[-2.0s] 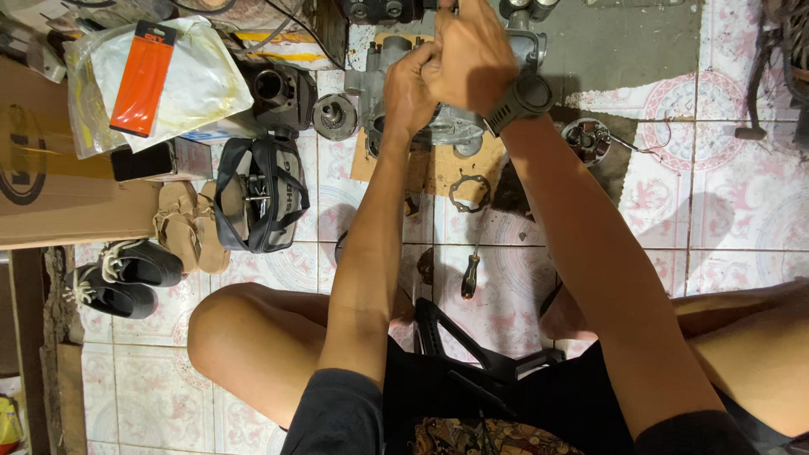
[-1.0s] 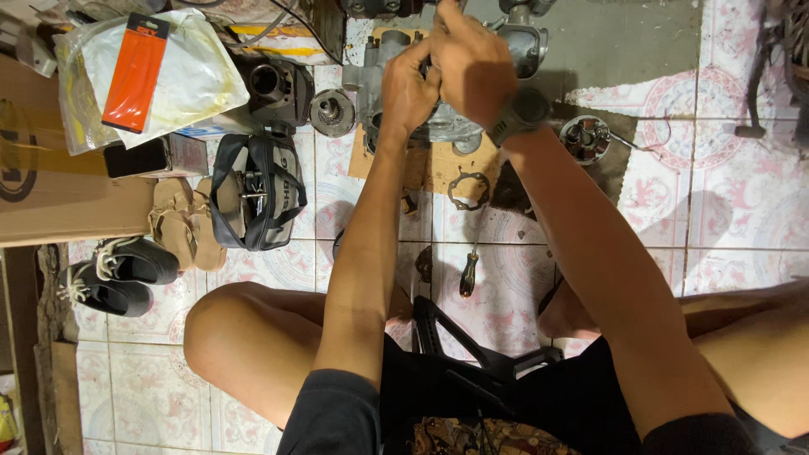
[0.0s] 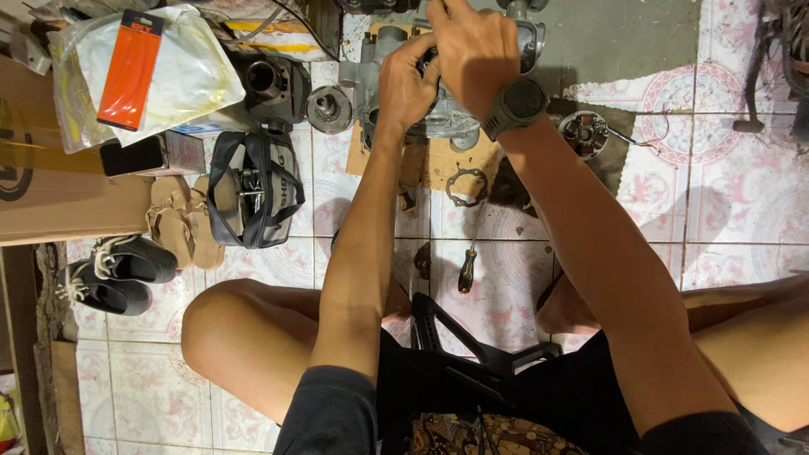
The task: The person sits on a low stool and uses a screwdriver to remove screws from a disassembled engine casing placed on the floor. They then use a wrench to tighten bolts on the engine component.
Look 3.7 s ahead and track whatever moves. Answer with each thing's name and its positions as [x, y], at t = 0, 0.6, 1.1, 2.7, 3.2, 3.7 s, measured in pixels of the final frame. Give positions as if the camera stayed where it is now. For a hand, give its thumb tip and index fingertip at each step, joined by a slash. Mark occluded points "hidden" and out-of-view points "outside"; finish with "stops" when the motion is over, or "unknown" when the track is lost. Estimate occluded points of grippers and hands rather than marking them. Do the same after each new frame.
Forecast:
metal T-handle socket wrench: [426, 27] [437, 39] hidden [432, 52] [431, 48] [460, 17]
left hand: [442, 55]/[450, 40] [434, 58]/[439, 59] [436, 56]/[440, 54] [451, 53]/[450, 38] stops
right hand: [453, 30]/[436, 12] [422, 41]/[448, 42] [437, 32]/[454, 11] unknown

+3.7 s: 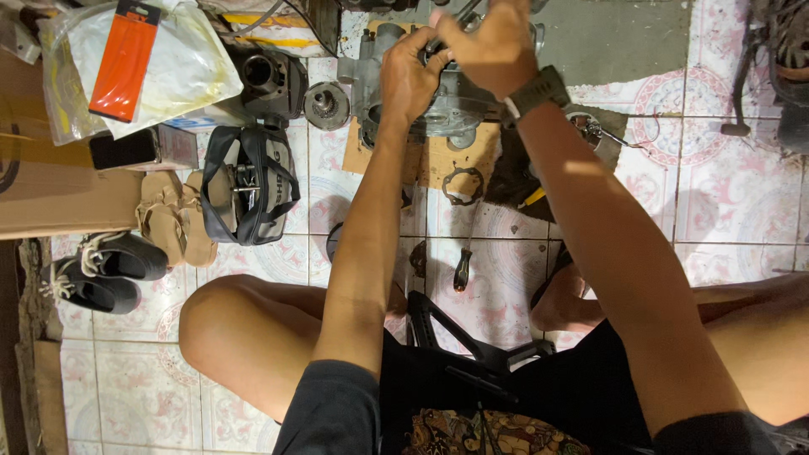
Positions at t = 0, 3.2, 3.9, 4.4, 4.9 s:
metal T-handle socket wrench: [461, 16] [450, 46] [463, 42] [461, 33] [443, 27]
left hand: [454, 53]/[447, 33] [435, 62]/[447, 40] [446, 53]/[448, 50] [438, 49]/[434, 57] [442, 51]/[439, 51]

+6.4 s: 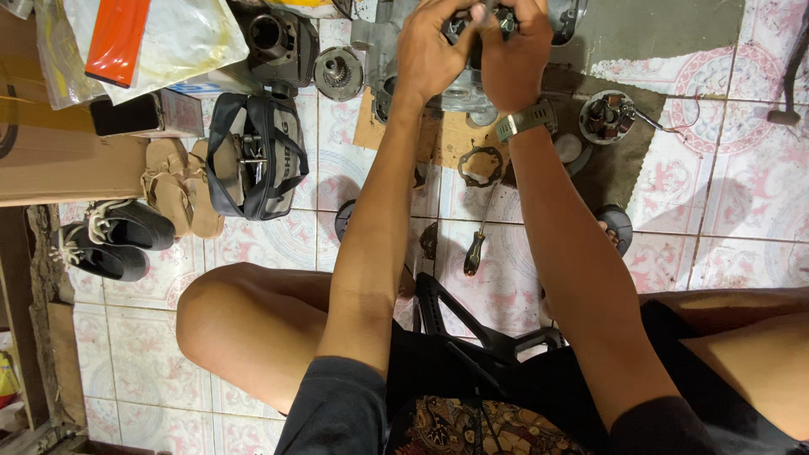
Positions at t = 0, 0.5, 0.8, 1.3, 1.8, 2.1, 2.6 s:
metal T-handle socket wrench: [488, 11] [509, 11] [487, 5] [475, 6] [482, 11] outside [497, 1]
left hand: [478, 19]/[478, 1] [477, 13]/[475, 2] [475, 12]/[474, 11] [479, 20]/[473, 13] [481, 24]/[466, 22] [476, 20]/[471, 5] [439, 11]/[454, 12]
right hand: [485, 8]/[491, 1] [472, 13]/outside [474, 6]/outside [474, 8]/[484, 12] [477, 13]/outside [470, 5]/[471, 4] [477, 3]/outside

